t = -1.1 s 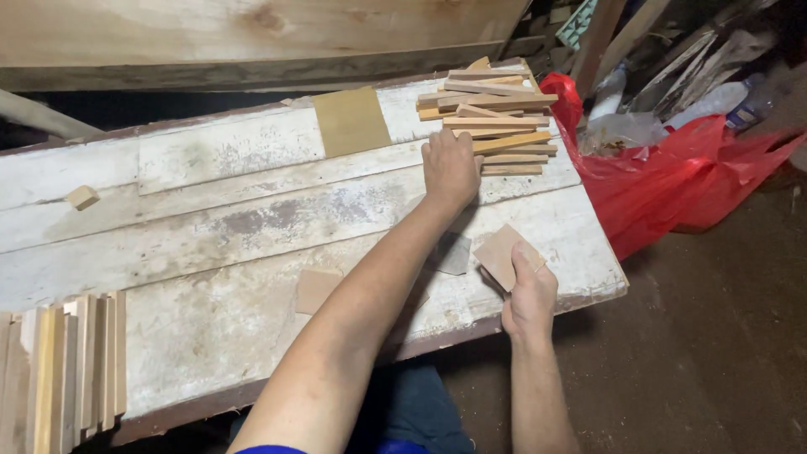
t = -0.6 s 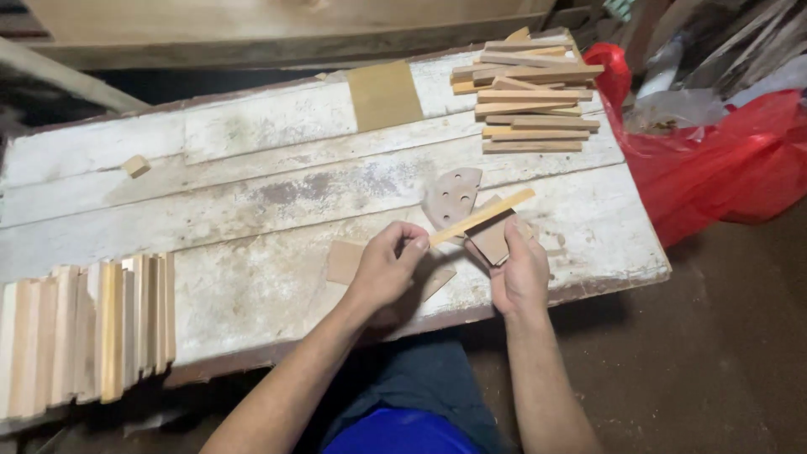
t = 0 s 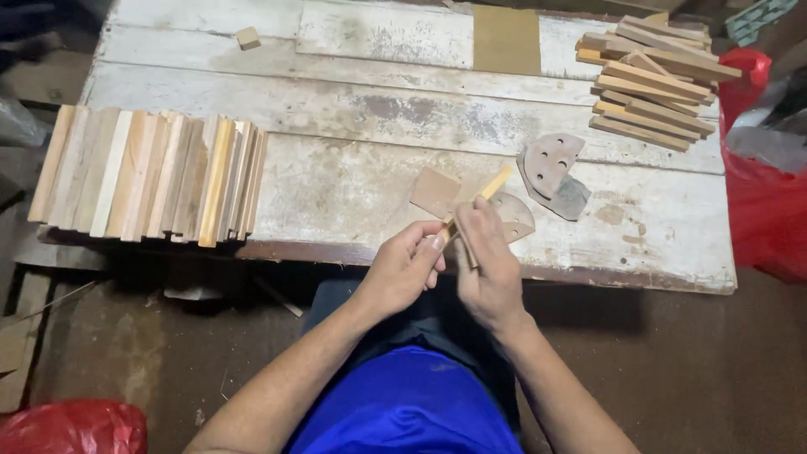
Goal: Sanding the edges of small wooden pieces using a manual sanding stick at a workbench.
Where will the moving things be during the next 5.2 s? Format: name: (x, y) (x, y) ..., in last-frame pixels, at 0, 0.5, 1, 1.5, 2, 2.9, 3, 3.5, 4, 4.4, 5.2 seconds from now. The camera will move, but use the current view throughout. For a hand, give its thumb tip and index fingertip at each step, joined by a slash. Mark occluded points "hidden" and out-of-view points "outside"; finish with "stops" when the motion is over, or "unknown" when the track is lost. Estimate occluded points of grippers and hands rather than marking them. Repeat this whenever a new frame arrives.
yellow wooden stick: (474, 203) (449, 219) (433, 217) (441, 200) (452, 215) (459, 225) (458, 224) (444, 210) (446, 206) (450, 209) (441, 226)
folded brown sandpaper pad: (468, 236) (474, 209) (478, 188) (444, 227) (499, 181) (497, 161) (497, 162) (465, 206) (436, 230) (446, 229) (485, 202)
left hand: (439, 239)/(448, 232) (415, 242)/(433, 247) (406, 234)/(427, 241) (412, 227)/(431, 233) (421, 236)/(440, 229) (433, 239)/(445, 237) (435, 243)/(447, 237) (418, 219)/(443, 214) (417, 223)/(440, 220) (428, 229)/(446, 231) (440, 243)/(449, 216)
right hand: (455, 238)/(456, 210) (460, 211)/(462, 181) (470, 190)/(472, 160) (431, 233)/(437, 198) (490, 192)/(505, 158) (509, 154)/(488, 172) (507, 152)/(487, 165) (453, 211)/(460, 178) (424, 242)/(423, 211) (435, 239)/(436, 208) (485, 209)/(474, 184)

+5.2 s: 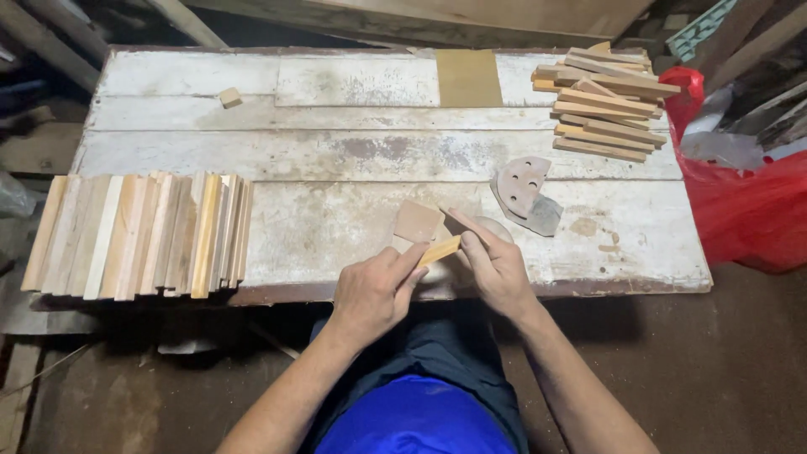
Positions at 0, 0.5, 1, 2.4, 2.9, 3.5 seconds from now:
yellow wooden stick: (422, 257) (426, 257) (421, 255) (409, 227) (426, 261) (420, 242)
folded brown sandpaper pad: (462, 231) (462, 233) (463, 236) (456, 254) (463, 237) (466, 232)
left hand: (424, 274)/(429, 248) (426, 272)/(426, 247) (421, 273)/(423, 249) (374, 216)/(364, 218) (427, 270)/(438, 263) (412, 259)/(416, 244)
right hand: (462, 237)/(450, 215) (465, 230)/(446, 212) (461, 243)/(456, 214) (476, 234)/(457, 231) (455, 242)/(456, 211) (471, 231)/(462, 205)

